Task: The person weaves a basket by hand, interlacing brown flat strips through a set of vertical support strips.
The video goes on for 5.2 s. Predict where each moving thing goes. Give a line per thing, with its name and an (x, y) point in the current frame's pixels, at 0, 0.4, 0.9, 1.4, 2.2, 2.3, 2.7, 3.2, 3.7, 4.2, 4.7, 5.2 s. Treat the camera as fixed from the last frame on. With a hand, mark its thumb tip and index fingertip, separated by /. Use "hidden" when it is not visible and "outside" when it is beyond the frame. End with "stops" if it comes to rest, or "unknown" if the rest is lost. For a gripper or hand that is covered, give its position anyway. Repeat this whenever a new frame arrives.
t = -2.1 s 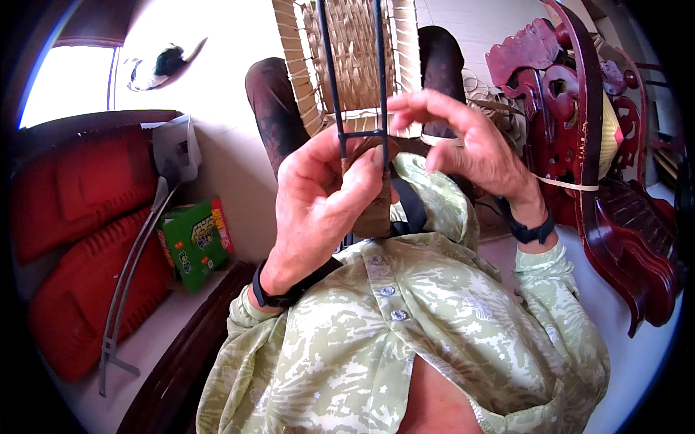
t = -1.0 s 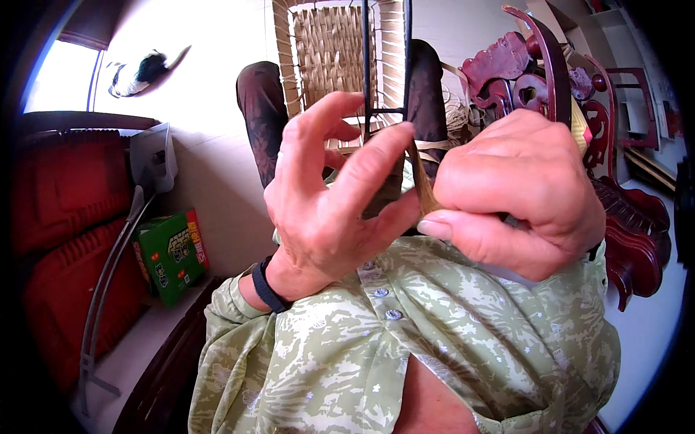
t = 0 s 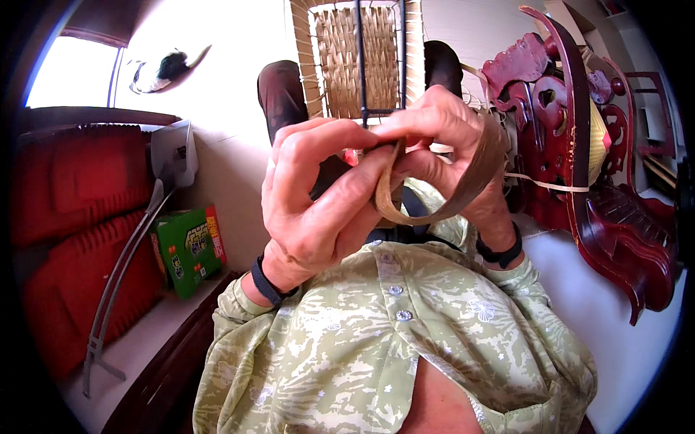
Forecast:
woven basket with black wire handle: (358, 92) (358, 90) (359, 102) (353, 102) (344, 91) (345, 91) (345, 97) (343, 95) (340, 98) (340, 97) (338, 88) (344, 79)
long flat brown weaving strip: (451, 206) (446, 204) (446, 177) (448, 151) (437, 128) (440, 129) (454, 196) (437, 204) (443, 201) (460, 208) (461, 146) (428, 123)
left hand: (382, 178)/(385, 148) (377, 124)/(379, 115) (390, 172)/(382, 160) (388, 168)/(371, 166) (384, 154)/(370, 139) (382, 156)/(372, 141) (395, 155)/(372, 150) (383, 154)/(379, 125) (388, 159)/(386, 125) (378, 156)/(382, 114) (366, 128)/(374, 119) (336, 113)/(340, 94)
right hand: (392, 163)/(388, 132) (401, 156)/(405, 137) (392, 164)/(420, 151) (396, 154)/(423, 122) (377, 157)/(389, 111) (378, 157)/(389, 107) (392, 172)/(393, 138) (406, 168)/(402, 141) (411, 161)/(401, 136) (405, 173)/(418, 150) (379, 137)/(401, 100) (380, 131)/(388, 121)

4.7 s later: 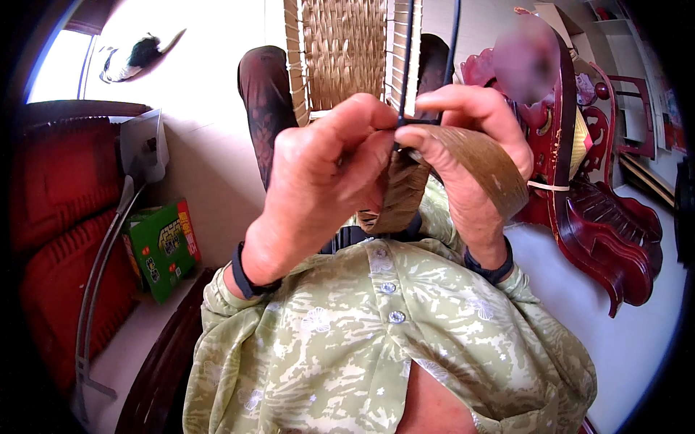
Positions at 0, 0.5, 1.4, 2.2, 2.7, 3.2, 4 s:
woven basket with black wire handle: (353, 87) (359, 77) (375, 77) (364, 78) (386, 72) (378, 73) (372, 71)
long flat brown weaving strip: (483, 165) (449, 136) (438, 148) (292, 114) (273, 127) (282, 122) (282, 173)
left hand: (379, 134)/(389, 125) (343, 114)/(355, 94) (336, 106)/(341, 56) (207, 98)/(212, 86) (186, 110)/(193, 97) (184, 102)/(195, 87) (173, 111)/(171, 103)
right hand: (398, 148)/(426, 109) (399, 140)/(404, 128) (398, 146)/(403, 144) (400, 155)/(401, 151) (391, 160)/(398, 154) (401, 159)/(405, 152) (405, 134)/(409, 135)

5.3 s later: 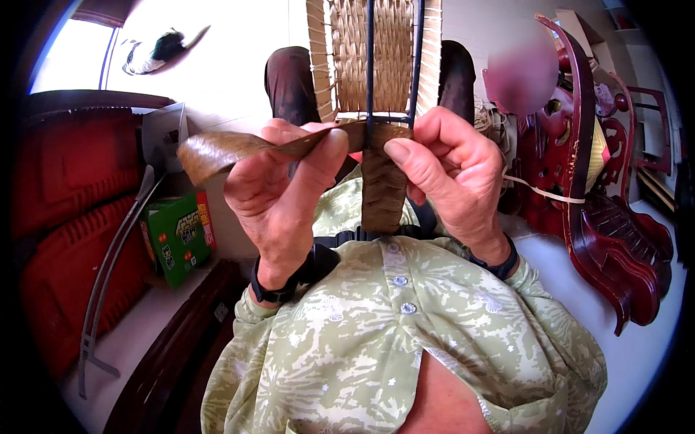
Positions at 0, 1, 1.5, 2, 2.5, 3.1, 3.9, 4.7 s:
woven basket with black wire handle: (376, 98) (395, 73) (366, 83) (413, 63) (401, 61) (400, 41) (410, 41) (412, 83)
long flat brown weaving strip: (244, 146) (386, 253) (220, 327) outside (362, 24) (366, 75) (368, 65) (446, 63)
left hand: (339, 147)/(327, 148) (301, 303)/(361, 331) unknown
right hand: (397, 149)/(405, 153) (385, 104)/(411, 97) (383, 112)/(392, 113) (395, 73)/(411, 90) (440, 56)/(436, 66) (433, 101)/(443, 107) (455, 41)/(398, 58) (561, 72)/(531, 60)

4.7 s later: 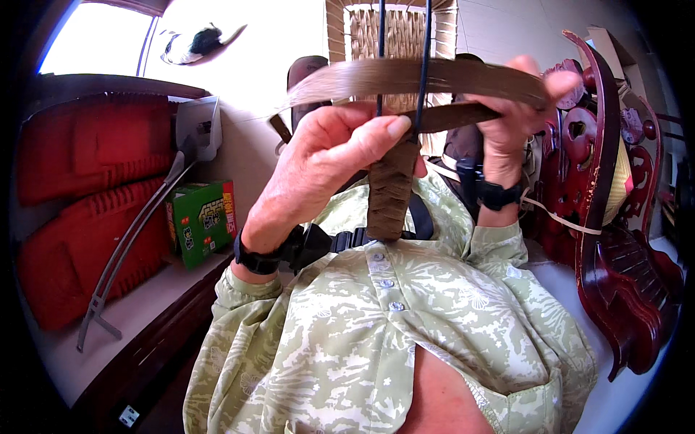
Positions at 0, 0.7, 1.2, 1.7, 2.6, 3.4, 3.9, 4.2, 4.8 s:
woven basket with black wire handle: (389, 100) (393, 92) (389, 60) (388, 60) (371, 105) (379, 91) (384, 83) (368, 100) (379, 99)
long flat brown weaving strip: (445, 78) (509, 107) (458, 95) (498, 80) (437, 115) (444, 117) (455, 162) (426, 194) (408, 114)
left hand: (390, 123)/(408, 126) (407, 130)/(424, 125) (399, 130)/(419, 131) (396, 127)/(420, 126) (400, 187)/(413, 145) (402, 161)/(398, 115) (422, 131)/(423, 115) (413, 152)/(399, 106) (377, 97)/(367, 91)
right hand: (569, 87)/(532, 74) (581, 158)/(577, 161) (407, 108)/(383, 89) (492, 90)/(495, 80) (433, 118)/(445, 128) (442, 122)/(453, 135) (471, 188)/(486, 197) (394, 152)/(405, 174) (396, 207)/(415, 202)

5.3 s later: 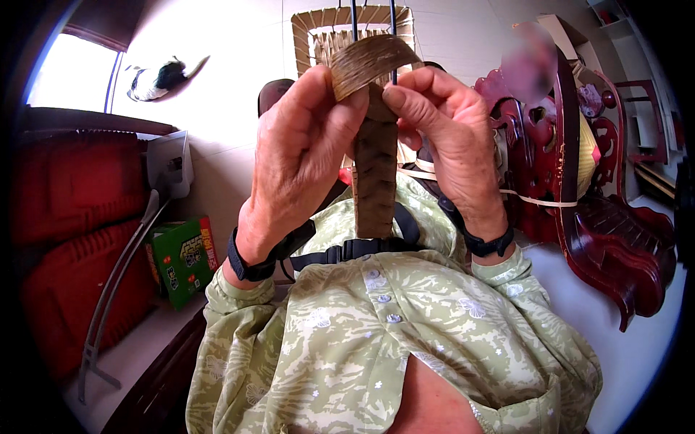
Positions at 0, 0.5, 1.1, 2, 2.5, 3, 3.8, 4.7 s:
woven basket with black wire handle: (364, 103) (364, 99) (353, 83) (346, 99) (343, 89) (345, 86) (348, 108) (346, 103)
long flat brown weaving strip: (369, 59) (408, 70) (398, 64) (331, 94) (199, 136) (335, 69) (300, 106) (271, 119)
left hand: (358, 98)/(359, 99) (367, 102)/(359, 82) (348, 81)/(365, 78) (253, 96)/(298, 74) (70, 187)/(72, 174) (299, 56)/(310, 23) (337, 105)/(371, 130) (326, 114)/(342, 136)
right hand: (396, 91)/(390, 93) (396, 118)/(399, 111) (386, 117)/(392, 109) (378, 114)/(391, 111) (382, 112)/(397, 116) (388, 105)/(399, 110) (386, 110)/(397, 116) (364, 168)/(376, 172)

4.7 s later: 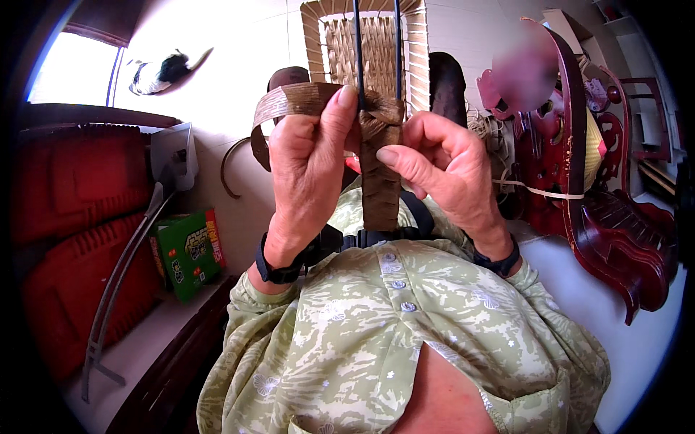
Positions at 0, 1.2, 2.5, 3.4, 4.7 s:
woven basket with black wire handle: (371, 87) (373, 96) (396, 199) (387, 68) (390, 86)
long flat brown weaving strip: (293, 100) (300, 109) (326, 19) (345, 17) (421, 48)
left hand: (354, 96)/(367, 119) (346, 100)/(372, 107) (406, 62)/(405, 48) (396, 55)/(392, 67) (397, 82)/(400, 84)
right hand: (390, 152)/(400, 157) (393, 150)/(403, 154) (383, 91)/(399, 59) (455, 23)/(420, 19) (546, 64)/(506, 47)

